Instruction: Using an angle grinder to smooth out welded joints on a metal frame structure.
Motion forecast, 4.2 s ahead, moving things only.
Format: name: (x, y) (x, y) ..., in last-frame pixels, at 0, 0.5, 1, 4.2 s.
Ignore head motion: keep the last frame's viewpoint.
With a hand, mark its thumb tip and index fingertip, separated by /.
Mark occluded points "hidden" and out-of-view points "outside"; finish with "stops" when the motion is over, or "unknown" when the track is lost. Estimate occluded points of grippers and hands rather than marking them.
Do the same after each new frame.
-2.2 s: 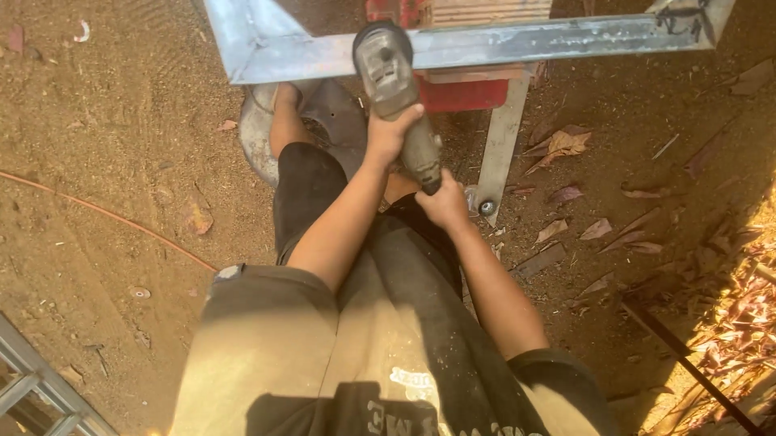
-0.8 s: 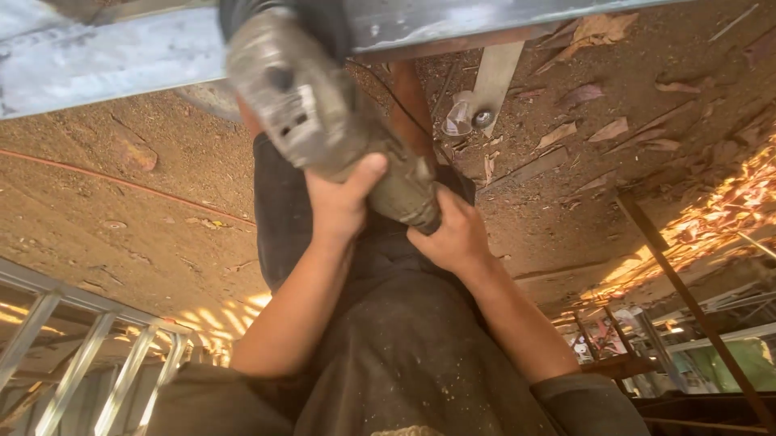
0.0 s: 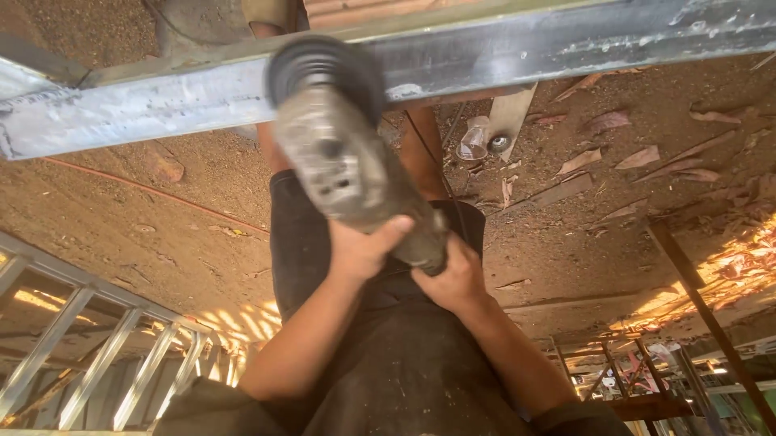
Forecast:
olive-grey angle grinder: (349, 163) (452, 163) (554, 176) (341, 18)
left hand: (407, 221)/(383, 180) (482, 230)/(448, 157) (513, 251)/(498, 183) outside
right hand: (419, 261)/(438, 238) (437, 266)/(461, 248) (477, 266)/(491, 259) (542, 329)/(627, 122)

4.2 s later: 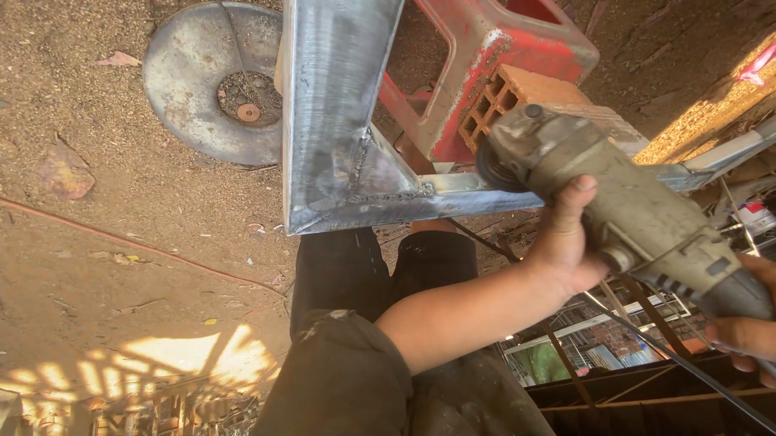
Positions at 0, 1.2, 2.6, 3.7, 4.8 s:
olive-grey angle grinder: (612, 200) (585, 205) (544, 211) (565, 227) (526, 226)
left hand: (592, 187)/(617, 163) (549, 196)/(593, 177) (508, 193)/(548, 179) (538, 205)/(562, 193) (501, 206)/(529, 189)
right hand: (708, 332)/(708, 260) (673, 339)/(669, 273) (636, 348)/(633, 275) (642, 369)/(638, 310) (592, 381)/(573, 323)

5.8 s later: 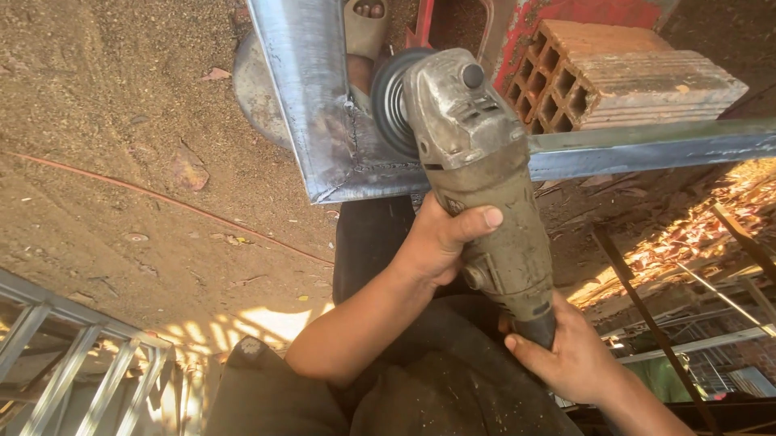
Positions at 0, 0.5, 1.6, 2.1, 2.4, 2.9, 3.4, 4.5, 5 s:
olive-grey angle grinder: (479, 188) (474, 187) (545, 220) (675, 207) (665, 201) (743, 197) (703, 187) (668, 196) (629, 199)
left hand: (498, 214)/(504, 176) (496, 212)/(498, 177) (609, 272)/(611, 224) (713, 253)/(710, 210) (699, 251)/(694, 208) (766, 240)/(751, 202) (765, 239)/(739, 190) (738, 241)/(729, 204) (696, 246)/(686, 207)
right hand: (510, 337)/(507, 329) (501, 329)/(498, 317) (549, 335)/(555, 292) (589, 281)/(591, 276) (592, 276)/(601, 269) (618, 255)/(621, 253) (607, 257)/(624, 253) (606, 262)/(616, 253) (588, 267)/(600, 257)

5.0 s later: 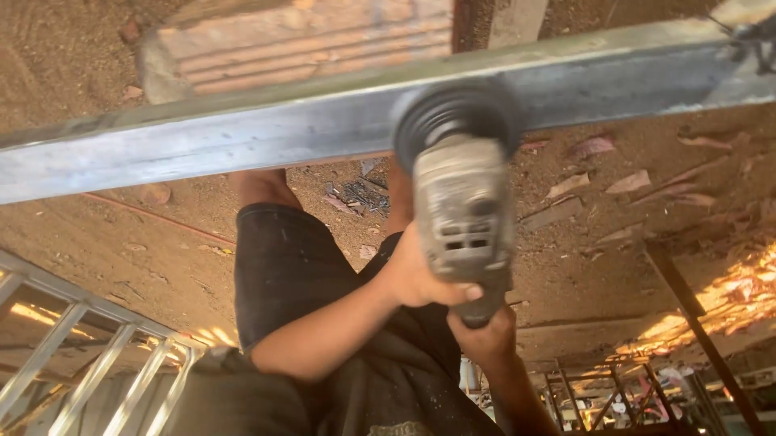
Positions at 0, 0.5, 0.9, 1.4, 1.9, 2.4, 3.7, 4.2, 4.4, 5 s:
olive-grey angle grinder: (464, 212) (443, 216) (573, 205) (462, 207) (230, 231) (631, 181) (667, 163) (589, 185) (704, 165) (773, 158)
left hand: (479, 292)/(483, 225) (405, 300)/(422, 223) (469, 282)/(525, 198) (347, 300)/(394, 202) (235, 292)/(232, 248) (575, 275)/(597, 177) (756, 260)/(734, 156) (639, 278)/(634, 181) (720, 267)/(692, 166) outside/(744, 163)
right hand: (456, 308)/(473, 294) (415, 308)/(432, 295) (465, 294)/(484, 287) (420, 298)/(446, 291) (308, 303)/(318, 279) (506, 280)/(507, 285) (550, 269)/(584, 272) (518, 287)/(558, 281) (534, 282)/(555, 280) (564, 269)/(572, 263)

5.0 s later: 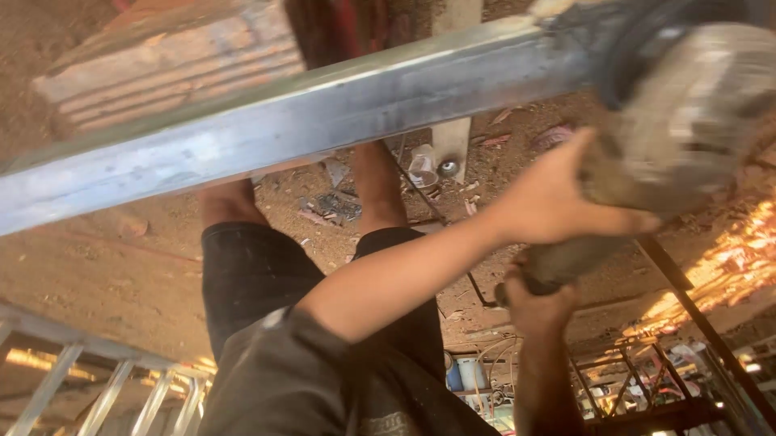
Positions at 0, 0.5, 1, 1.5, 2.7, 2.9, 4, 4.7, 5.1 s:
olive-grey angle grinder: (661, 145) (592, 161) (590, 164) (615, 162) outside (699, 69) outside outside outside
left hand: (650, 222)/(626, 155) (653, 245)/(609, 162) (673, 238)/(633, 166) (703, 238)/(649, 157) outside (775, 167)/(726, 57) outside outside outside
right hand: (512, 266)/(519, 259) (508, 284)/(527, 284) (543, 291)/(553, 276) (545, 291)/(557, 281) (689, 207)/(702, 200) (686, 228)/(716, 209) outside outside outside

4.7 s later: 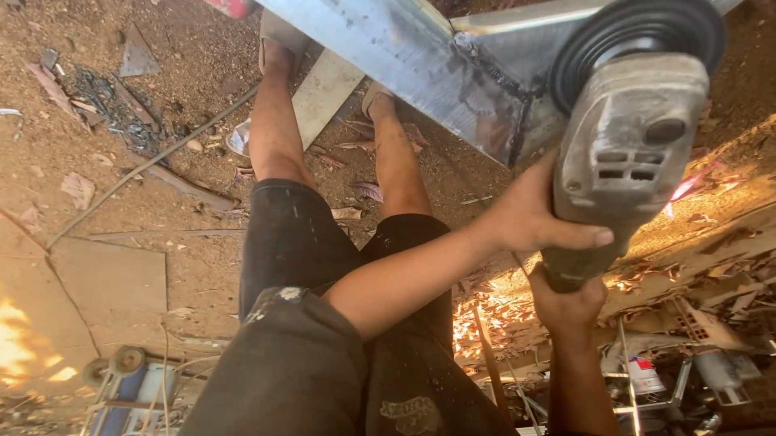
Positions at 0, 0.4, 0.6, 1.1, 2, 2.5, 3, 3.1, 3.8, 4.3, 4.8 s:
olive-grey angle grinder: (624, 151) (648, 164) (590, 192) (688, 146) (614, 144) (620, 158) (568, 200) (573, 204) (567, 222) (548, 222) (411, 209)
left hand: (600, 248)/(604, 161) (621, 258)/(615, 169) (595, 271)/(598, 189) (668, 232)/(663, 140) (656, 230)/(643, 157) (666, 238)/(633, 161) (595, 271)/(582, 200) (589, 274)/(580, 198) (562, 284)/(553, 212) (539, 289)/(535, 216) (452, 277)/(439, 223)
right hand: (542, 263)/(557, 254) (547, 278)/(568, 272) (542, 288)/(562, 277) (577, 252)/(597, 244) (588, 266)/(616, 245) (577, 262)/(596, 258) (543, 292)/(558, 285) (532, 295)/(548, 286) (505, 300)/(522, 292) (482, 302)/(493, 294) (412, 305)/(432, 293)

